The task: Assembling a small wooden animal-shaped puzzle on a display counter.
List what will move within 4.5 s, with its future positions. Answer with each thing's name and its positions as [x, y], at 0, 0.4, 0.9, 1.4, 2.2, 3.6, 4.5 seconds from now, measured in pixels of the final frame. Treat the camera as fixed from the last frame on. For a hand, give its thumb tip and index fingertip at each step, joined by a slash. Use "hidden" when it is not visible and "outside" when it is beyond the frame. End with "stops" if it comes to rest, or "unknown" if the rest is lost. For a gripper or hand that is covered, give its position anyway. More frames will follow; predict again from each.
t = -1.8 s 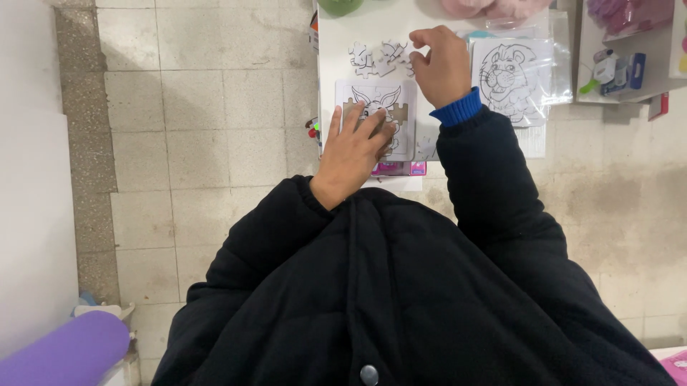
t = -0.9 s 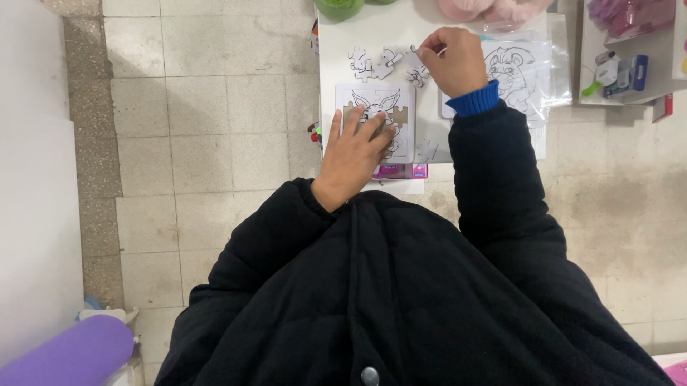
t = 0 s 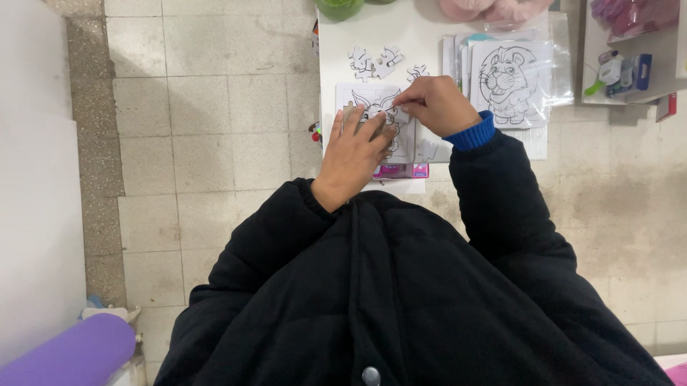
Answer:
mostly blank white puzzle piece: [399, 113] [397, 112] [397, 114] [400, 115] [405, 117] [391, 127] [310, 187]
left hand: [385, 151]/[393, 128] [386, 152]/[394, 129] [386, 151]/[394, 130] [385, 150]/[393, 128] [384, 149]/[391, 125] [384, 143]/[382, 121] [302, 190]/[310, 205]
right hand: [402, 108]/[396, 102] [400, 115]/[394, 105] [400, 116]/[395, 107] [405, 132]/[396, 120] [401, 129]/[406, 106] [402, 126]/[395, 112] [306, 201]/[292, 181]

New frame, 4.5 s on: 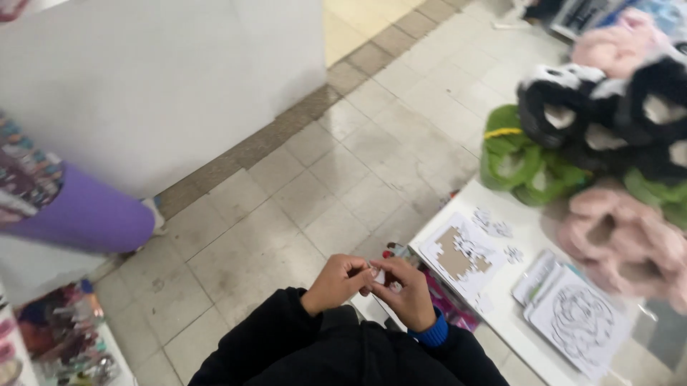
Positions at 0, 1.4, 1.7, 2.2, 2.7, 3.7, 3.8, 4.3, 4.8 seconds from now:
mostly blank white puzzle piece: [379, 276] [349, 259] [349, 259] [351, 263] [379, 277] [468, 284] [470, 283] [475, 241] [483, 238]
left hand: [374, 272]/[368, 286] [343, 256]/[345, 269] [344, 258]/[346, 273] [346, 266]/[349, 273] [369, 273]/[374, 282] [425, 285]/[427, 281] [423, 288]/[425, 284] [414, 283]/[415, 277] [408, 273]/[425, 271]
right hand: [369, 281]/[373, 261] [349, 270]/[344, 248] [348, 268]/[343, 253] [354, 271]/[344, 253] [387, 277]/[381, 264] [480, 288]/[475, 276] [480, 285]/[475, 274] [470, 248]/[475, 233] [478, 235]/[479, 231]

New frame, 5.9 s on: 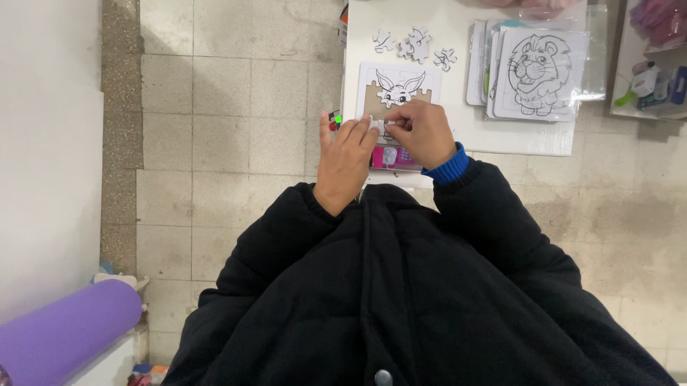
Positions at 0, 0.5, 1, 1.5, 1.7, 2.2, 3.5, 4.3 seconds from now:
white puzzle piece with black outlines: [380, 128] [388, 130] [389, 132] [395, 135] stops
plain white puzzle piece: [459, 146] [459, 146] [459, 146] [459, 146] [459, 146] [459, 146] [435, 131] [404, 131]
left hand: [364, 147]/[374, 130] [367, 147]/[375, 127] [367, 150]/[379, 123] [370, 149]/[381, 128] [371, 149]/[388, 124] [370, 149]/[388, 124] [369, 149]/[385, 125] [372, 149]/[383, 127]
right hand: [389, 128]/[390, 118] [396, 133]/[393, 120] [395, 133]/[390, 125] [441, 125]/[438, 108] [435, 129]/[430, 118] [448, 138]/[444, 120] [433, 137]/[427, 122] [406, 129]/[407, 118]

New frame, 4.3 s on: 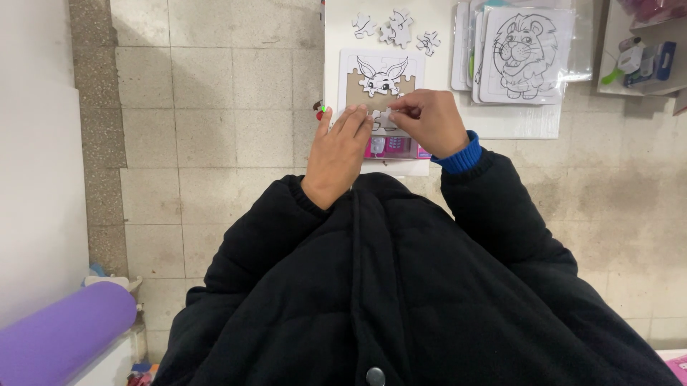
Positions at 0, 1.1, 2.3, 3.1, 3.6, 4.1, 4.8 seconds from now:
mostly blank white puzzle piece: [399, 26] [399, 26] [399, 26] [389, 46] [406, 108] [389, 127] [389, 127]
plain white puzzle piece: [388, 119] [388, 119] [420, 91] [423, 70] [425, 55] stops
left hand: [358, 138]/[368, 116] [358, 139]/[369, 116] [360, 139]/[368, 118] [357, 144]/[362, 140] stops
right hand: [391, 116]/[392, 106] [398, 115]/[398, 110] [427, 92]/[425, 79] [391, 56]/[406, 46] [407, 112]/[404, 101] [396, 123]/[393, 117] [395, 120]/[386, 113]

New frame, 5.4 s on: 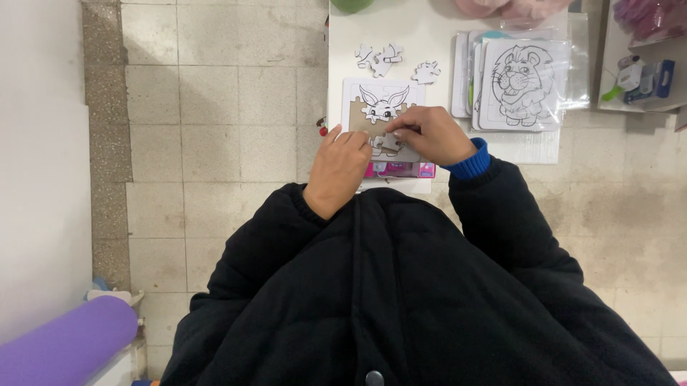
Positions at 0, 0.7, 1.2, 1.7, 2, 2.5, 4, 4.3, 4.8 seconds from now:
mostly blank white puzzle piece: [391, 142] [400, 50] hidden hidden hidden [411, 78] stops
white puzzle piece with black lines: [392, 53] [392, 53] [395, 54] [407, 46] [403, 76] [388, 150] [388, 152] [389, 154] [384, 158]
left hand: [361, 155]/[365, 150] [361, 155]/[364, 154] [360, 154]/[363, 154] [360, 155]/[366, 150] [361, 152]/[368, 150] [362, 154]/[366, 154] [362, 156]/[367, 155] [363, 159]/[369, 152] [368, 172]/[377, 151]
right hand: [397, 135]/[389, 129] [391, 66]/[393, 42] [388, 72]/[396, 45] [407, 55]/[403, 38] [399, 79]/[399, 67] [393, 144]/[392, 137] [392, 147]/[386, 140] [390, 152]/[388, 145] [395, 172]/[388, 154]

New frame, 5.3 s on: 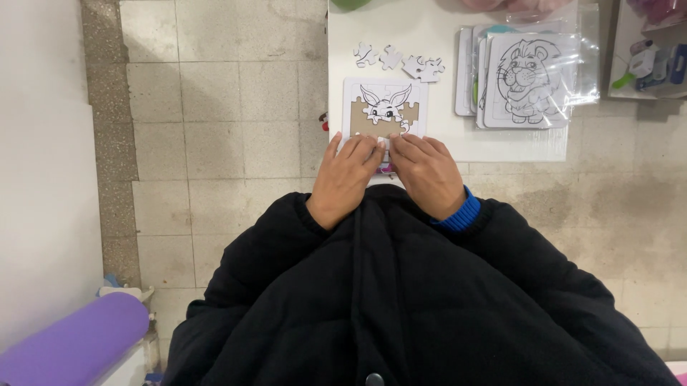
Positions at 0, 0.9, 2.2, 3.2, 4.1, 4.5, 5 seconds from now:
mostly blank white puzzle piece: [413, 66] [413, 66] [413, 66] [413, 66] [413, 66] [399, 80] [403, 128]
white puzzle piece with black lines: [384, 150] hidden [386, 164] [386, 164] [386, 164] [386, 164] hidden
left hand: [370, 166]/[381, 141] [373, 167]/[378, 157] [367, 159]/[371, 136] [374, 156]/[378, 138] [380, 163]/[376, 128] stops
right hand: [397, 166]/[392, 148] [391, 170]/[387, 154] [401, 172]/[399, 149] [409, 123]/[410, 102] [405, 85]/[410, 61] [399, 85]/[408, 69] [411, 118]/[402, 104]

